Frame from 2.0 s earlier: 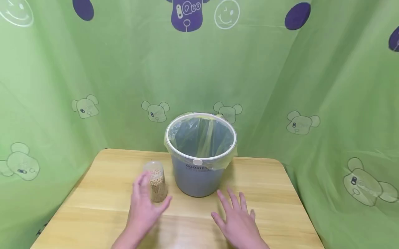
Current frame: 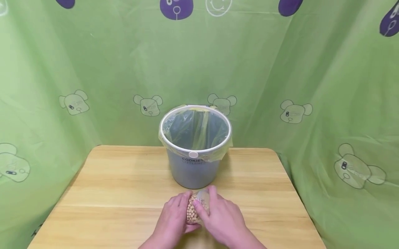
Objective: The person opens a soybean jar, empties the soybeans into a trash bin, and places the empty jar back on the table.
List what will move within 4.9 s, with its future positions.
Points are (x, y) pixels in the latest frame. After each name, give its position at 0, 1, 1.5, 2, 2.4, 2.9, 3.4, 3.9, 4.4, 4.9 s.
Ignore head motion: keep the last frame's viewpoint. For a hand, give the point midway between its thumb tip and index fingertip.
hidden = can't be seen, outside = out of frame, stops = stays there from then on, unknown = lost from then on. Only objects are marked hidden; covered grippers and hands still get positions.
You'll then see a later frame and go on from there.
clear round jar lid: (202, 199) (201, 206) (202, 202) (201, 206) (203, 203) (204, 206) (203, 206) (202, 207) (205, 208) (205, 206)
right hand: (210, 195) (205, 198) (207, 194) (202, 201) (207, 197) (206, 202) (207, 198) (206, 200) (208, 202) (211, 197)

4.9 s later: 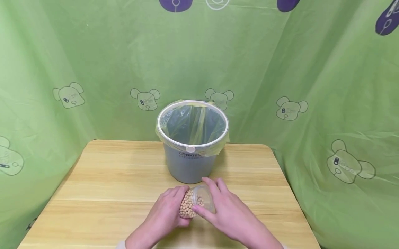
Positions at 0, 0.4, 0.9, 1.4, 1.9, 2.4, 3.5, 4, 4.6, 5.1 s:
clear plastic soybean jar: (186, 205) (187, 205) (187, 202) (179, 197) (176, 193) (159, 169) (147, 128) stops
clear round jar lid: (202, 199) (204, 198) (223, 194) (226, 206) (227, 210) stops
left hand: (199, 202) (200, 202) (199, 201) (192, 197) (189, 192) (174, 171) (164, 127) (166, 126) stops
right hand: (207, 191) (208, 195) (228, 189) (234, 199) (238, 202) (243, 138) (229, 129) stops

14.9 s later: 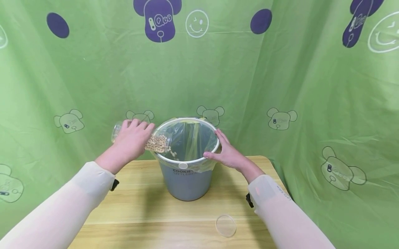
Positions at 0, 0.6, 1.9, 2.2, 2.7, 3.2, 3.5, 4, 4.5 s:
clear plastic soybean jar: (142, 137) (143, 135) (144, 132) (145, 131) (150, 130) (150, 130) (151, 128) (160, 119) (126, 151)
left hand: (158, 137) (161, 135) (161, 129) (163, 128) (168, 129) (168, 129) (167, 127) (171, 124) (140, 149)

